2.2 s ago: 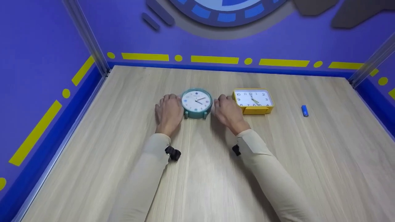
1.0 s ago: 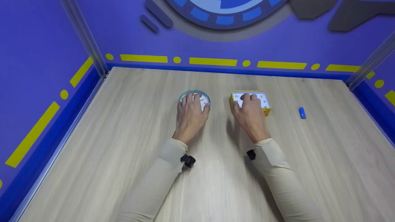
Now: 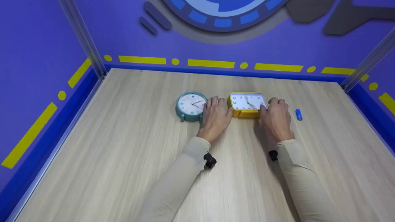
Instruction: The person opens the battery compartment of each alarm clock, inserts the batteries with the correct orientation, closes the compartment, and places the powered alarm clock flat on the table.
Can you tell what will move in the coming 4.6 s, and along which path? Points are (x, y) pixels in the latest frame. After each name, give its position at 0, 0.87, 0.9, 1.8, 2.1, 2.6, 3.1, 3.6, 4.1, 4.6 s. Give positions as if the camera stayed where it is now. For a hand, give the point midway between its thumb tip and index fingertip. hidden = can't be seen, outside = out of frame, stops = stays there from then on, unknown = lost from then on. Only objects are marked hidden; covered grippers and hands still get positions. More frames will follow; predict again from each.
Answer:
yellow rectangular alarm clock: (248, 104) (247, 104) (247, 104) (247, 105) (247, 106) (246, 112) (243, 121) (240, 129) (237, 133) (237, 133)
left hand: (230, 107) (235, 108) (235, 108) (233, 109) (233, 111) (230, 117) (226, 127) (221, 134) (218, 137) (217, 135)
right hand: (269, 106) (269, 108) (269, 108) (269, 110) (270, 111) (268, 119) (268, 130) (264, 138) (262, 141) (259, 136)

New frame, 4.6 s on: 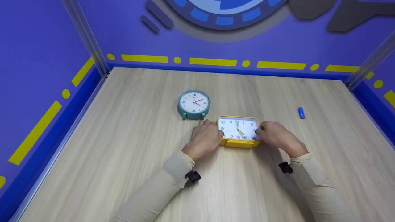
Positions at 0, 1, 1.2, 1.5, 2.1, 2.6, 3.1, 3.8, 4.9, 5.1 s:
yellow rectangular alarm clock: (238, 131) (238, 129) (238, 128) (238, 127) (237, 126) (237, 125) (239, 124) (239, 122) (243, 122) (244, 122)
left hand: (219, 133) (219, 132) (220, 132) (221, 133) (223, 127) (224, 124) (227, 121) (231, 115) (237, 117) (238, 118)
right hand: (261, 135) (259, 134) (258, 134) (258, 134) (258, 127) (250, 128) (250, 128) (249, 127) (253, 120) (254, 120)

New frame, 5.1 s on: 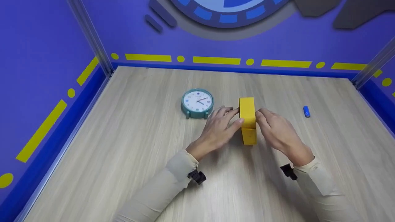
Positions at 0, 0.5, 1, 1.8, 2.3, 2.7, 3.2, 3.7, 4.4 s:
yellow rectangular alarm clock: (248, 121) (254, 121) (255, 122) (258, 122) (260, 123) (259, 124) (255, 125) (250, 129) (244, 134)
left hand: (242, 117) (249, 124) (251, 130) (248, 132) (244, 136) (241, 137) (235, 136) (228, 133) (223, 130)
right hand: (258, 119) (264, 116) (269, 109) (269, 114) (276, 116) (280, 118) (278, 121) (276, 126) (267, 134)

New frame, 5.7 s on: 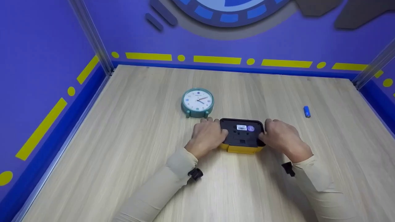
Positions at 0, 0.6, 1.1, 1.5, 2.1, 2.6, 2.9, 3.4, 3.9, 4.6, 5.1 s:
right hand: (266, 136) (252, 139) (249, 139) (249, 140) (248, 141) (249, 141) (249, 141) (248, 140) stops

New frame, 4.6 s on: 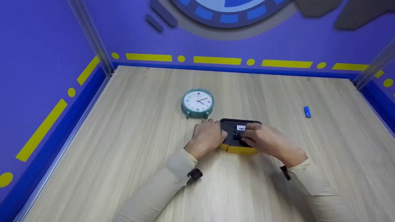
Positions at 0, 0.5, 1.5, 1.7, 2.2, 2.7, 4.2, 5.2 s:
black battery cover: (239, 136) (239, 135) (243, 133) (244, 132) (252, 130) (260, 126) (267, 129) (269, 131)
right hand: (245, 142) (245, 141) (251, 137) (253, 136) (259, 132) (268, 130) (272, 134) (272, 131)

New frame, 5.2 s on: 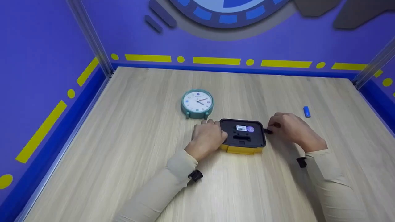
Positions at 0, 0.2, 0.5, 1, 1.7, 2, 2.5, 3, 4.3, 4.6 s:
blue battery: (307, 112) (307, 112) (307, 112) (307, 112) (306, 112) (306, 111) (307, 111) (305, 116) (298, 117) (294, 115)
right hand: (272, 131) (274, 127) (284, 121) (301, 114) (313, 114) (312, 115) (311, 117) (312, 122) (302, 121) (299, 120)

